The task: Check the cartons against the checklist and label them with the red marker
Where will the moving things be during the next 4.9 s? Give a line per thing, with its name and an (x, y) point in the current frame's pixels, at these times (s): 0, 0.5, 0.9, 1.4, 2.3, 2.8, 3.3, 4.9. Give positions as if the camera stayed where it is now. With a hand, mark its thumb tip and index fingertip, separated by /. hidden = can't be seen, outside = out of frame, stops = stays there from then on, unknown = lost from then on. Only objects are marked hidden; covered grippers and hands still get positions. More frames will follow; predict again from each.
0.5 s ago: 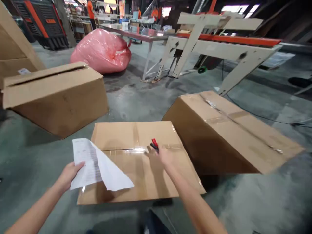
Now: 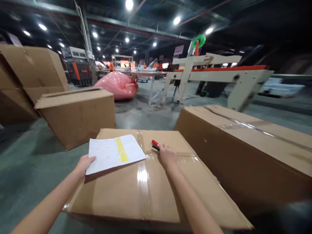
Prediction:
white checklist with yellow column: (115, 156) (128, 154) (128, 152) (129, 154) (131, 153) (129, 154) (129, 155) (129, 160)
red and black markers: (157, 146) (161, 150) (165, 150) (151, 158) (149, 164) (154, 159) (155, 159) (155, 161)
right hand: (166, 151)/(164, 150) (167, 152)/(162, 151) (167, 152)/(167, 149) (158, 159)/(153, 158) (155, 165)/(151, 162) (158, 163)/(155, 161) (157, 162)/(155, 159) (157, 165)/(156, 163)

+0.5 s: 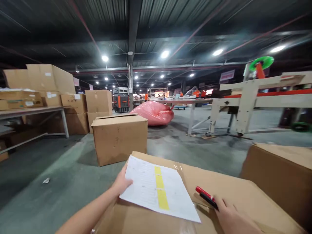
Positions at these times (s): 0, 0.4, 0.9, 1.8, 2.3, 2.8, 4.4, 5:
white checklist with yellow column: (157, 188) (157, 184) (158, 188) (160, 187) (158, 188) (158, 190) (158, 196) (157, 197)
red and black markers: (209, 198) (216, 201) (191, 205) (188, 216) (196, 210) (198, 209) (198, 214) (196, 216)
left hand: (134, 179)/(132, 165) (136, 183)/(135, 173) (135, 182)/(135, 177) (136, 194)/(135, 179) (133, 184)/(134, 178) (133, 184)/(134, 178) (131, 185)/(135, 183) (133, 188)/(134, 184)
right hand: (220, 206)/(210, 202) (220, 205)/(219, 200) (203, 211)/(194, 206) (200, 221)/(191, 213) (205, 220)/(199, 214) (202, 217)/(199, 211) (203, 223)/(201, 218) (201, 225)/(199, 221)

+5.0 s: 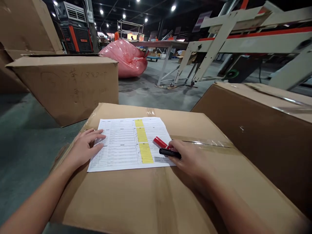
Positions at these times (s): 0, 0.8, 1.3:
red and black markers: (168, 149) (168, 150) (153, 177)
left hand: (103, 144)/(105, 138) (105, 144)/(106, 145) (104, 145)/(105, 145)
right hand: (171, 155)/(170, 152) (173, 154)/(168, 148) (153, 175)/(146, 169)

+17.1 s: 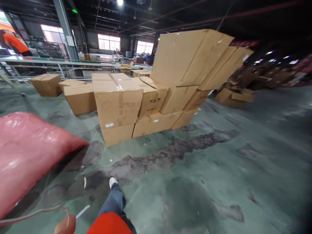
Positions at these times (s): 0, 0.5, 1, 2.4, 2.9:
white checklist with yellow column: hidden (83, 185) (118, 163) (163, 207) (158, 200)

